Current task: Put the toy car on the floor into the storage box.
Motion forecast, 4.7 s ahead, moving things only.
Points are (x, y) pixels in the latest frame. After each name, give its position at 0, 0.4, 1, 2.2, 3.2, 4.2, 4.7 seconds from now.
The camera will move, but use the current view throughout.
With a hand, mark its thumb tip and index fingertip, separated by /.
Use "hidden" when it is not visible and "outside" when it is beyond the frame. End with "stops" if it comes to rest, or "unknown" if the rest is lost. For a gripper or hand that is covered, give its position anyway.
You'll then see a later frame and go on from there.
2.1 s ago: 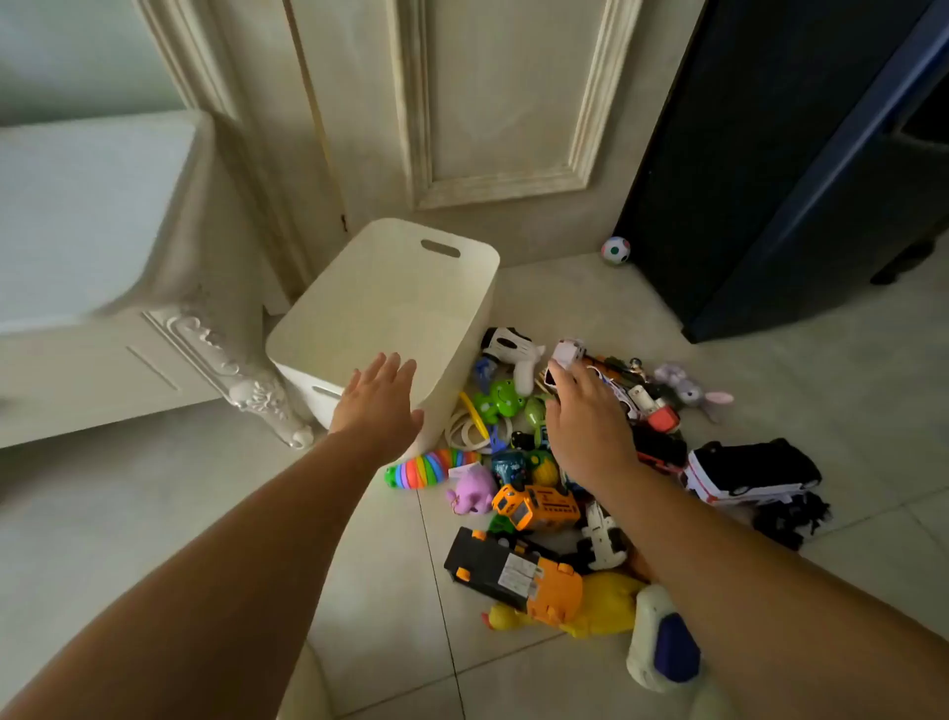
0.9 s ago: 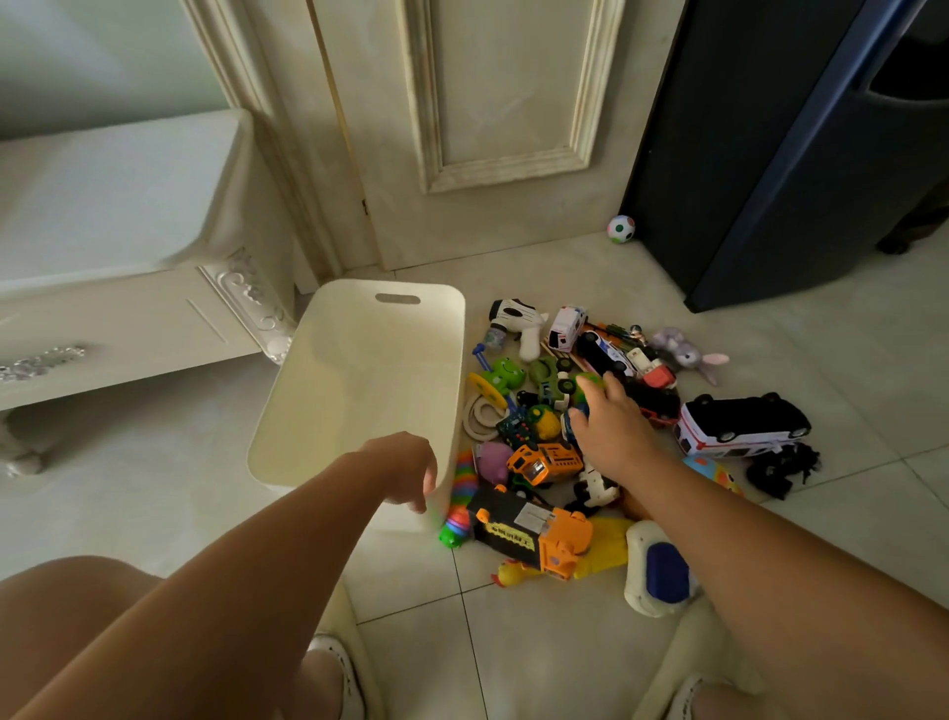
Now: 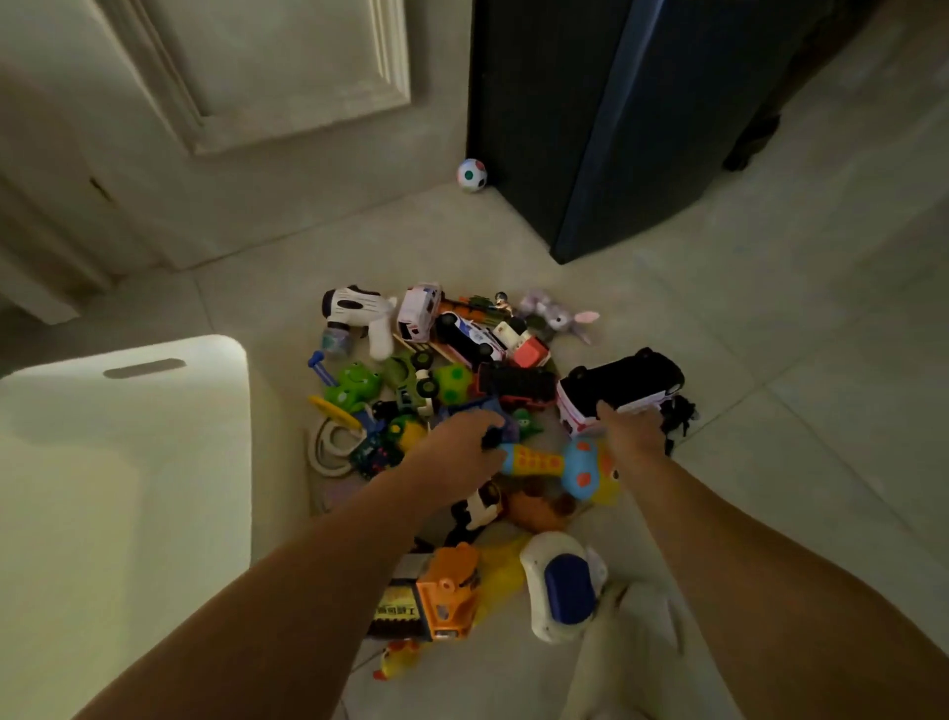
large white and red toy ambulance: (620, 390) (619, 386) (605, 361) (190, 495) (206, 442) stops
orange and black toy truck: (420, 594) (420, 594) (420, 594) (420, 594) (420, 594) (397, 482) (69, 506)
left hand: (502, 444)/(501, 411) (506, 446)/(510, 419) (489, 408)/(482, 388) (173, 454)/(185, 479) (180, 424)/(175, 424) (406, 547)/(364, 432) (30, 511)/(112, 489)
right hand: (596, 401)/(650, 411) (571, 358)/(648, 369) (569, 353)/(625, 329) (361, 391)/(356, 400) (416, 422)/(412, 427) (425, 409)/(409, 440) (397, 522)/(375, 470)

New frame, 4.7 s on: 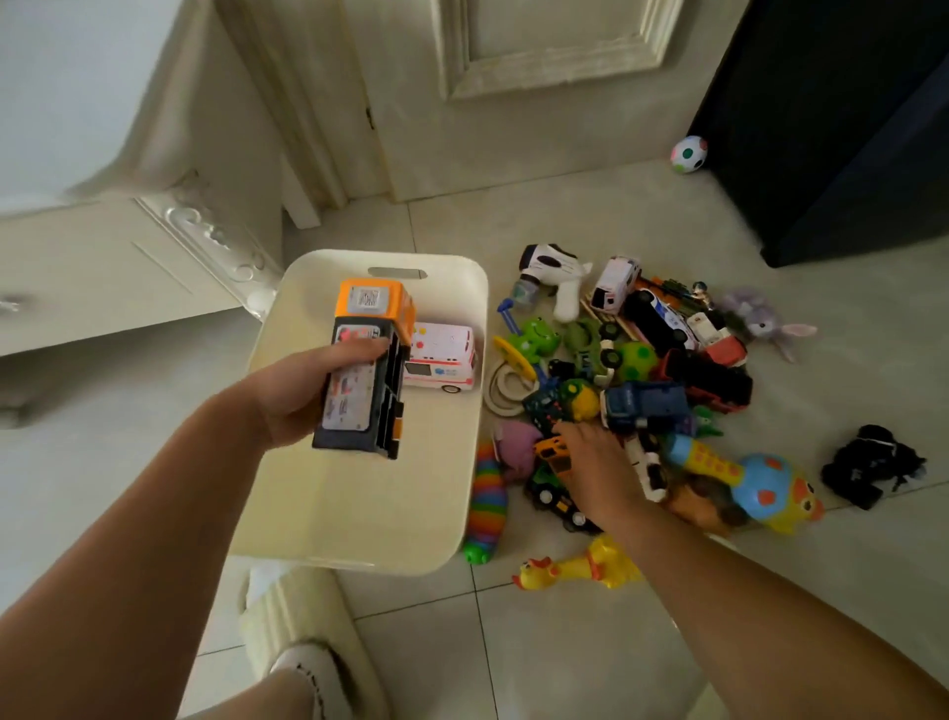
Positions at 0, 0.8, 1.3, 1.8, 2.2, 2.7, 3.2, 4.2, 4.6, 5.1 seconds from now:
orange and black toy truck: (365, 367) (338, 471) (338, 462) (329, 473) stops
orange toy school bus: (564, 450) (396, 465) (365, 505) stops
yellow and white toy construction vehicle: (647, 465) (647, 465) (647, 465) (641, 467) (637, 470) (626, 442) (710, 419) (632, 361) (398, 338) (313, 422)
black toy motorcycle: (872, 466) (872, 466) (872, 466) (872, 466) (872, 466) (872, 466) (883, 455) (728, 290) (480, 260) (415, 436)
left hand: (391, 356)/(404, 363) (362, 457)/(351, 465) (309, 441)/(310, 438) (529, 293)/(542, 276) (590, 455)/(585, 444) (658, 415)/(636, 442) (702, 387)/(722, 410) (624, 319)/(653, 347) (364, 292)/(427, 307) (300, 390)/(312, 411)
right hand: (564, 473)/(554, 420) (376, 428)/(404, 435) (376, 455)/(377, 462) (553, 313)/(526, 309) (637, 470)/(650, 491) (608, 462)/(628, 452) (850, 436)/(879, 430) (719, 321)/(712, 290) (486, 284)/(469, 264) (405, 452)/(421, 404)

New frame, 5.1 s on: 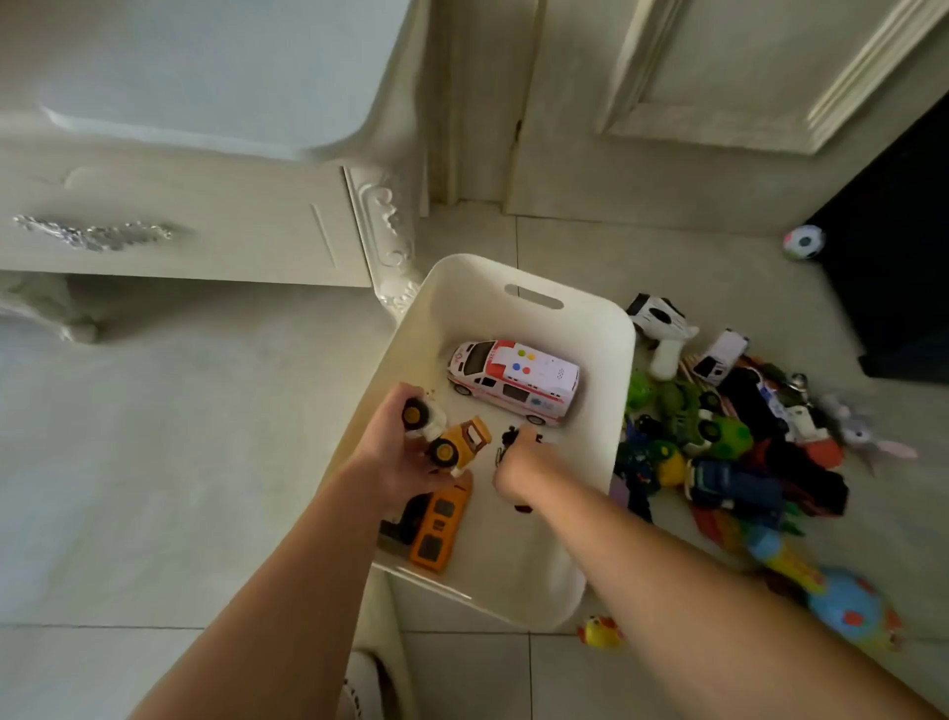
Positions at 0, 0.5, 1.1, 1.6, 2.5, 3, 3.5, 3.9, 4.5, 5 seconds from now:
yellow and white toy construction vehicle: (445, 432) (465, 465) (543, 465) (520, 521) (508, 534) stops
black toy motorcycle: (516, 463) (494, 524) (499, 524) (476, 555) (461, 532) stops
green and black toy farm truck: (641, 572) (641, 572) (641, 572) (641, 572) (641, 572) (641, 572) (647, 551) (678, 487) (688, 456) (709, 450)
blue toy truck: (741, 489) (741, 489) (741, 489) (741, 489) (741, 489) (741, 489) (741, 489) (741, 489) (731, 493) (770, 495)
left hand: (435, 394)/(441, 419) (466, 416)/(465, 444) (505, 466)/(505, 464) (469, 518)/(485, 497) (473, 477)/(502, 464) (733, 424)/(755, 423) (642, 519)/(621, 519) (713, 480)/(676, 479) (708, 455)/(706, 461) (720, 445)/(745, 448)
right hand: (507, 478)/(524, 431) (513, 446)/(511, 446) (510, 446)/(545, 413) (527, 491)/(538, 490) (530, 445)/(501, 421) (745, 441)/(741, 438) (642, 565)/(646, 554) (721, 490)/(704, 495) (738, 468)/(753, 458) (797, 444)/(773, 447)

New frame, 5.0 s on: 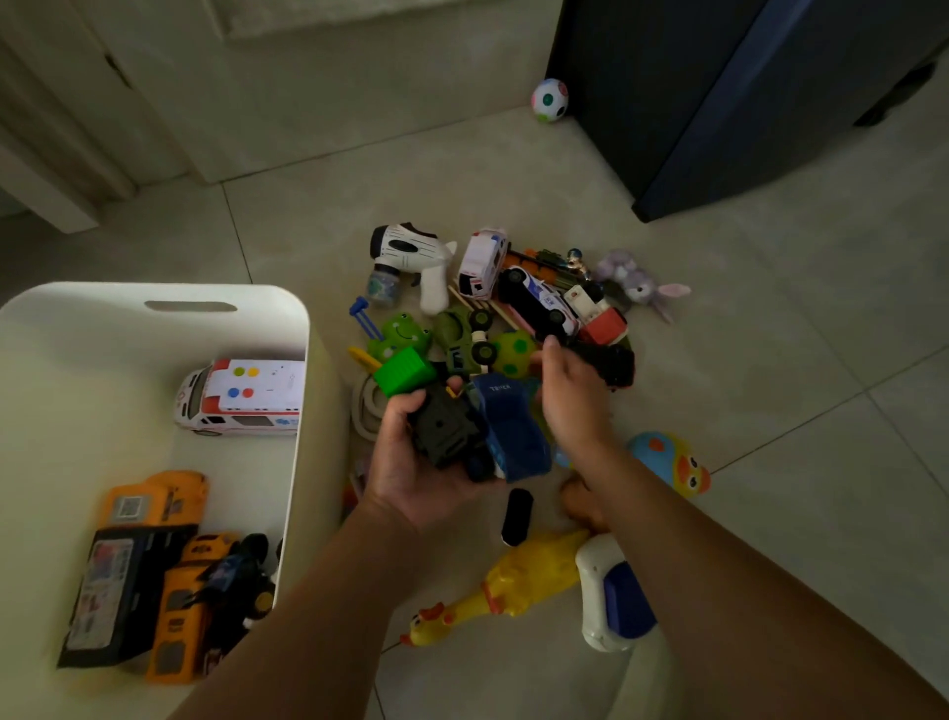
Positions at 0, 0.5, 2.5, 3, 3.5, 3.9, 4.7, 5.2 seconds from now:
green and black toy farm truck: (430, 405) (442, 390) outside outside (104, 517) (157, 551) (155, 607) (155, 607)
blue toy truck: (509, 425) (517, 419) outside (198, 480) (271, 473) (275, 474) stops
red toy car with black underside: (599, 361) (582, 357) hidden (222, 481) stops
left hand: (437, 394)/(469, 384) (450, 381)/(478, 374) outside outside/(36, 466) (117, 509)/(129, 516) (111, 596)/(134, 539) (102, 427)/(135, 397) (425, 394)/(436, 370)
right hand: (548, 342)/(537, 351) (579, 381)/(593, 341) unknown

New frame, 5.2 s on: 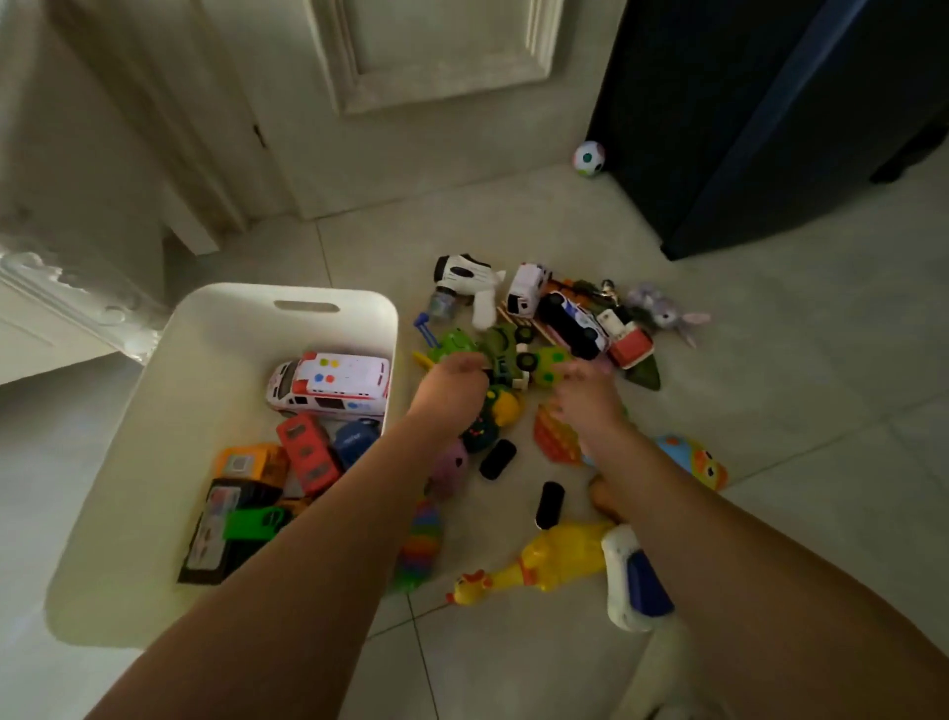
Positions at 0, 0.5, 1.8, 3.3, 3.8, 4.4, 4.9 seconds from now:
green toy cement mixer truck: (510, 353) (507, 350) (502, 361) (458, 334) (325, 370) (32, 450) (109, 459)
white toy police car: (572, 324) (572, 324) (560, 323) (522, 338) (397, 375) (139, 451) (172, 476)
red and cream toy truck: (624, 337) (624, 337) (624, 337) (613, 332) (530, 252) (288, 465) (316, 588)
left hand: (480, 378)/(488, 363) (476, 372)/(478, 363) (498, 345)/(516, 340) (448, 288)/(512, 304) unknown
right hand: (561, 389)/(550, 370) (501, 361)/(512, 330) (555, 345)/(582, 325) (604, 339)/(619, 324) (537, 248)/(520, 261) (265, 487)/(290, 472) (283, 512)/(292, 514)

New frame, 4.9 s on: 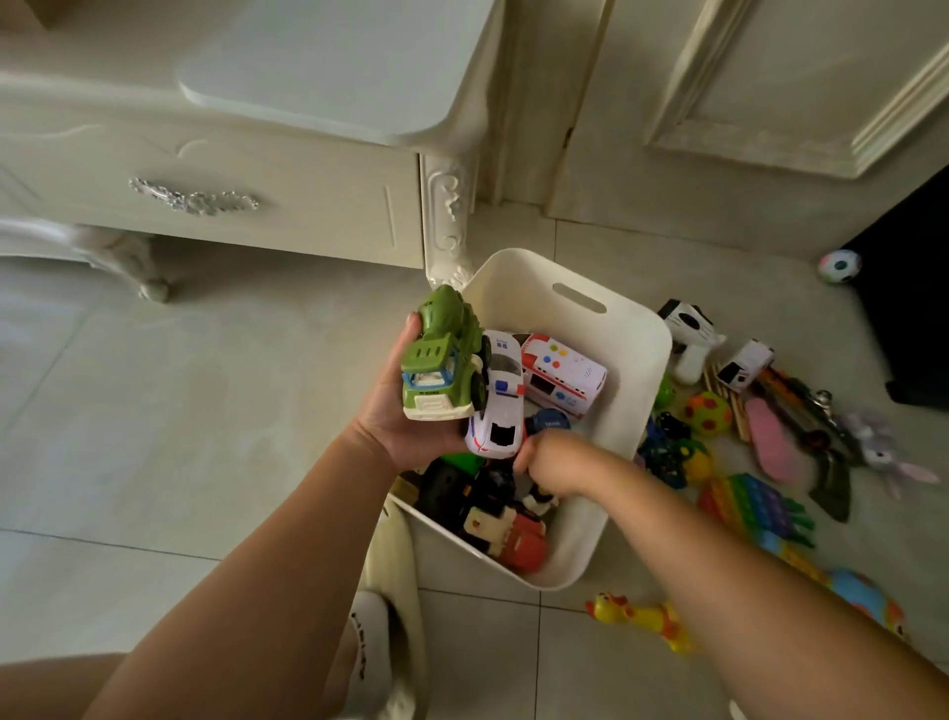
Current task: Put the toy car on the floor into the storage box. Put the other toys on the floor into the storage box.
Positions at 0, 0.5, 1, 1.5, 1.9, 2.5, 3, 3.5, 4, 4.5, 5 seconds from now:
green toy cement mixer truck: (443, 356) (463, 380) (449, 373) (456, 385) (459, 375) (470, 375) (529, 427) (491, 424) (515, 431) stops
white toy police car: (497, 393) (535, 408) (501, 380) (486, 365) (485, 351) (496, 344) (487, 351) stops
left hand: (434, 319)/(508, 350) (465, 345)/(505, 366) (452, 346)/(482, 363) (457, 357)/(484, 377) (458, 349)/(484, 371) (470, 348)/(493, 369) (462, 386)/(466, 411) (461, 398)/(466, 418) (604, 335)/(623, 331) (682, 461)/(691, 452) (646, 476)/(637, 439)
right hand: (524, 461)/(515, 465) (532, 390)/(534, 395) (493, 357)/(513, 369) (479, 360)/(489, 363) (464, 363)/(491, 343) (502, 322)/(488, 344) (513, 420)/(521, 395) (499, 425)/(482, 397) (668, 366)/(642, 348) (731, 498)/(722, 473) (640, 475)/(668, 431)

